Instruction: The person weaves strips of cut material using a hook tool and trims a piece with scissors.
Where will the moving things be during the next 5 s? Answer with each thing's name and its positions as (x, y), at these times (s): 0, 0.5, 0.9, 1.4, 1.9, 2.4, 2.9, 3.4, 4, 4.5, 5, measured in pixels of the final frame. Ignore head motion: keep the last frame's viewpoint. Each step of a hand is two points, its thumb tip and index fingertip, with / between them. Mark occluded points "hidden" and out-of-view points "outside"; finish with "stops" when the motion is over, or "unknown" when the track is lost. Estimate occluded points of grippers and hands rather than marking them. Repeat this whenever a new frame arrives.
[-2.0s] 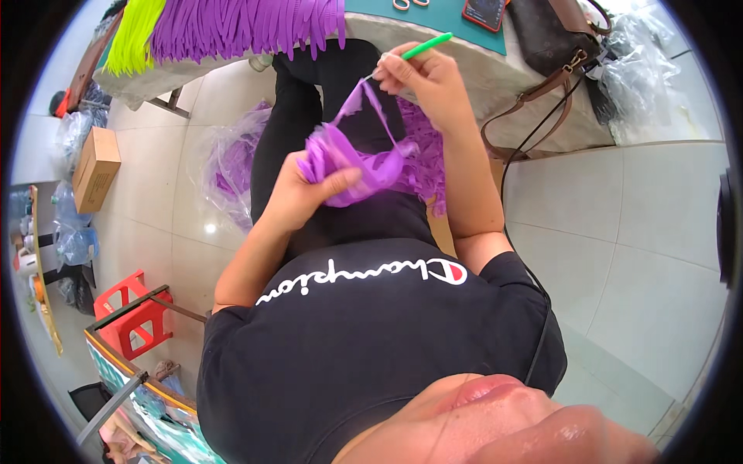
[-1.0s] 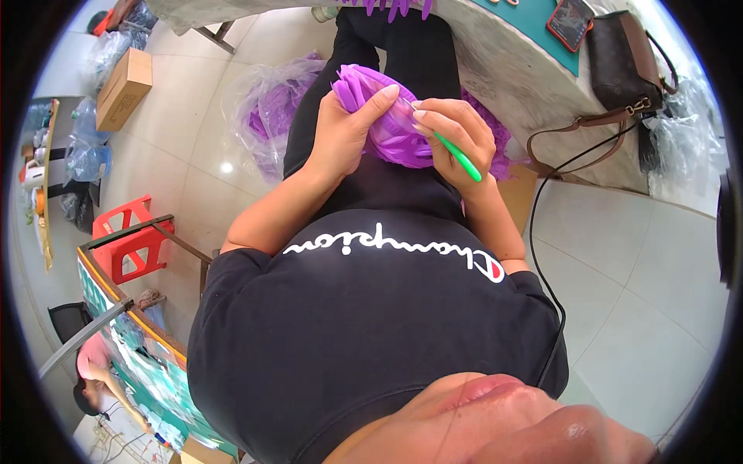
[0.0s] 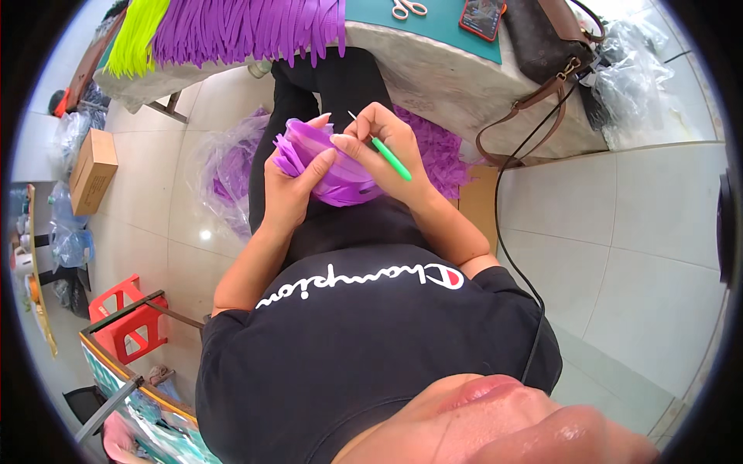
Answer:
green-handled hook tool: (388, 155) (407, 157) (448, 172) (508, 163) (569, 155) (429, 88) (388, 104) (486, 125) (386, 125) (394, 128) (391, 96)
purple molded strap sheet: (334, 168) (340, 168) (347, 169) (331, 154) (326, 163) (334, 170) stops
purple forked strap: hidden hidden hidden (467, 111) (449, 124) (339, 113) (295, 118) (304, 119) (304, 116) (325, 131) (334, 111)
left hand: (330, 149)/(319, 117) (343, 156)/(303, 100) (316, 143)/(282, 100) (271, 119)/(249, 112) (260, 126)/(274, 114) (289, 132)/(256, 106) (321, 118)/(338, 114) (248, 111)/(268, 101) (271, 109)/(294, 99) (336, 146)/(330, 96) (341, 169)/(375, 147)
right hand: (338, 138)/(360, 138) (352, 135)/(382, 144) (392, 153)/(422, 159) (616, 129)/(610, 125) (562, 97)/(554, 96) (354, 40)/(393, 56) (343, 104)/(359, 115) (459, 94)/(463, 100) (348, 120)/(373, 115) (332, 124)/(368, 110) (339, 92)/(367, 76)

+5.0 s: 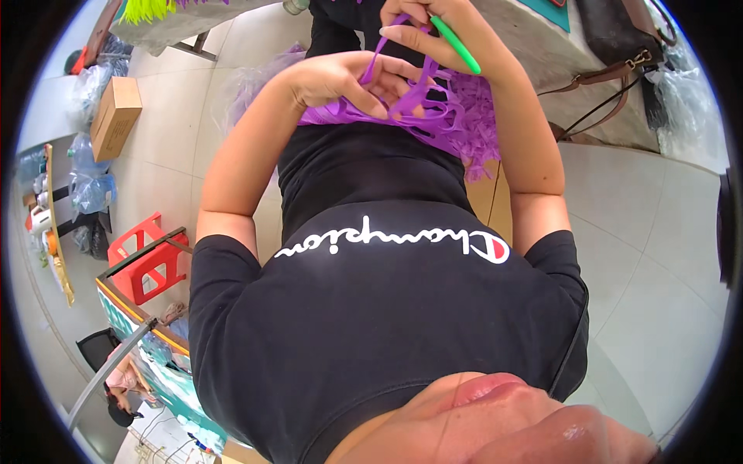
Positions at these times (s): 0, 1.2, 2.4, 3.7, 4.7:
green-handled hook tool: (452, 39) (501, 134) (497, 133) (486, 113) (501, 12)
purple forked strap: (381, 49) (425, 117) (409, 108) (399, 116) (375, 1)
left hand: (385, 114)/(424, 94) (422, 112)/(431, 114) (417, 108)/(417, 111) (409, 106)/(413, 107) (297, 30)/(326, 17)
right hand: (389, 28)/(424, 13) (457, 119)/(455, 116) (451, 116)/(452, 111) (448, 96)/(453, 99) outside/(472, 2)

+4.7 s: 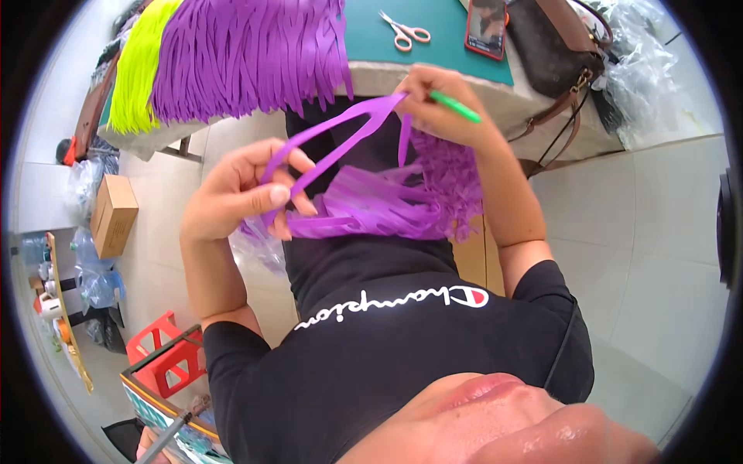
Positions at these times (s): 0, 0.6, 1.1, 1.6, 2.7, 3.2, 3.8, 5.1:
green-handled hook tool: (450, 104) hidden hidden (388, 176) (383, 132) (408, 114) (413, 131) (410, 98)
purple molded strap sheet: (374, 206) (374, 206) (374, 206) (351, 206) (329, 163) (352, 189) (351, 176) (369, 176)
purple forked strap: (342, 133) (362, 27) hidden hidden hidden hidden hidden hidden
left hand: (287, 186)/(306, 163) (299, 50)/(286, 31) (315, 176)/(307, 164) (311, 182)/(308, 176) (325, 174)/(330, 163) (310, 174)/(337, 167) (326, 146)/(344, 126) (344, 120)/(346, 115)
right hand: (399, 103)/(424, 102) outside outside (359, 178)/(373, 160) (328, 135)/(360, 117) (361, 106)/(385, 97) (364, 122)/(399, 117) (373, 107)/(372, 107)

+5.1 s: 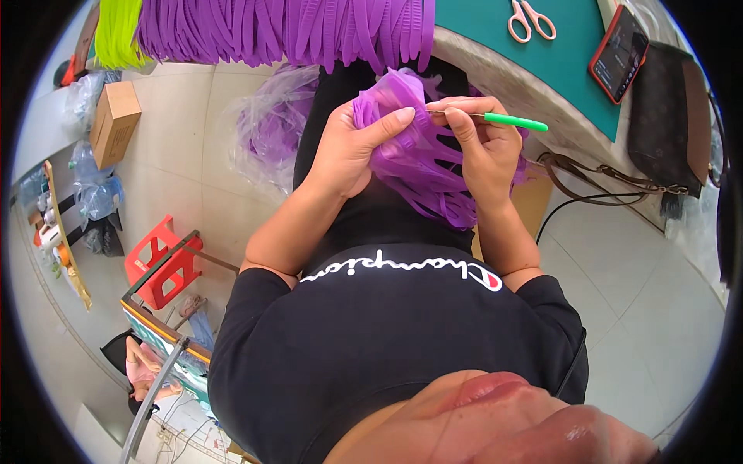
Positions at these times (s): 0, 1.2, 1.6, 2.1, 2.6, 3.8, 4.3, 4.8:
green-handled hook tool: (506, 119) (494, 168) (473, 178) (496, 109) (504, 155) (705, 256) hidden hidden
purple molded strap sheet: (412, 151) (412, 157) (414, 155) (423, 160) (419, 167) (396, 156) (399, 153) (397, 145)
purple forked strap: hidden hidden hidden hidden (410, 103) (649, 219) hidden hidden
left hand: (407, 111)/(410, 98) (410, 101)/(421, 94) (409, 100)/(418, 95) (414, 117)/(410, 83) (392, 117)/(357, 61) (335, 105)/(348, 99) (355, 119)/(363, 102) (350, 123)/(361, 107)
right hand: (453, 110)/(451, 105) (437, 130)/(447, 115) (434, 126)/(438, 116) (449, 92)/(440, 98) (448, 140)/(481, 137) (716, 298)/(710, 248) unknown

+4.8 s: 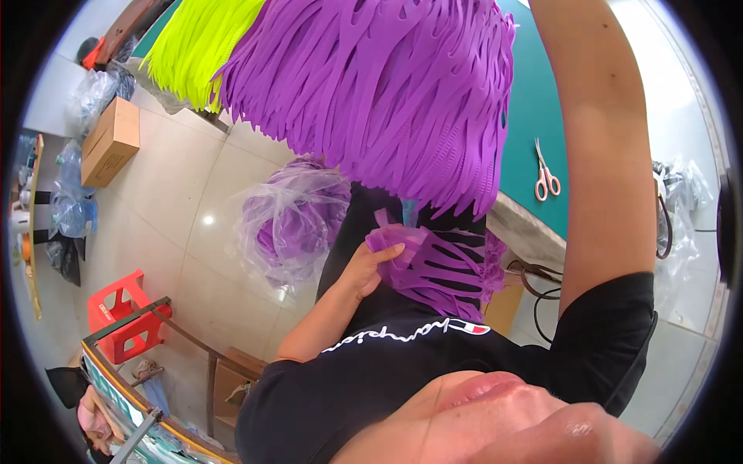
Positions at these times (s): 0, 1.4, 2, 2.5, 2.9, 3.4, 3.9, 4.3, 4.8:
green-handled hook tool: hidden (554, 253) (537, 248) (585, 226) (530, 287) (532, 268) (535, 281) stops
purple molded strap sheet: (427, 264) (491, 263) (489, 264) (499, 265) (487, 267) (488, 263) (488, 272) (440, 284) (412, 272)
purple forked strap: hidden hidden hidden hidden hidden hidden hidden (544, 283) (592, 292)
left hand: (397, 245)/(401, 231) (496, 242)/(491, 235) (498, 246)/(493, 235) (501, 267)/(495, 266) (495, 239)/(491, 242) (491, 243)/(486, 244) (471, 256)/(471, 212) (426, 246)/(399, 208) (353, 225)/(345, 214)

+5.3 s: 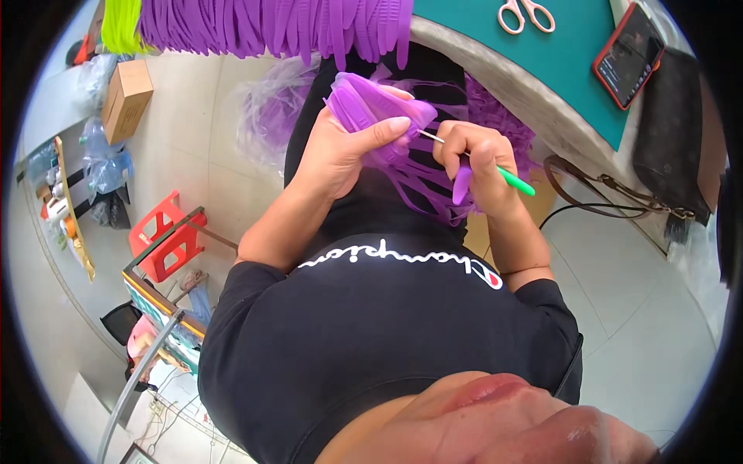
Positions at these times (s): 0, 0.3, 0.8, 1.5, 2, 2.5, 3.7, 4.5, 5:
green-handled hook tool: (506, 176) (497, 165) (499, 164) (582, 139) (467, 199) (472, 172) (609, 227) (434, 141) (415, 147)
purple molded strap sheet: (395, 139) (390, 142) (388, 145) (410, 175) (394, 138) (398, 132) (392, 150) (386, 171) hidden
purple forked strap: (462, 182) (458, 151) (459, 149) (550, 101) (417, 184) (419, 175) (561, 150) (334, 67) (317, 67)
purple forked strap: hidden hidden hidden hidden hidden hidden (517, 167) (390, 132) (362, 140)
left hand: (404, 121)/(400, 97) (402, 121)/(397, 95) (402, 121)/(398, 97) (383, 218)/(396, 195) (399, 103)/(402, 110) (391, 107)/(388, 106) (352, 115)/(355, 82) (419, 180)/(424, 153) (415, 160)/(416, 136)
right hand: (490, 146)/(459, 173) (479, 129)/(445, 161) (479, 119)/(446, 161) (564, 79)/(537, 115) (415, 156)/(432, 161) (434, 130)/(445, 154) (581, 197)/(597, 208) (351, 113)/(412, 111) (337, 121)/(384, 111)

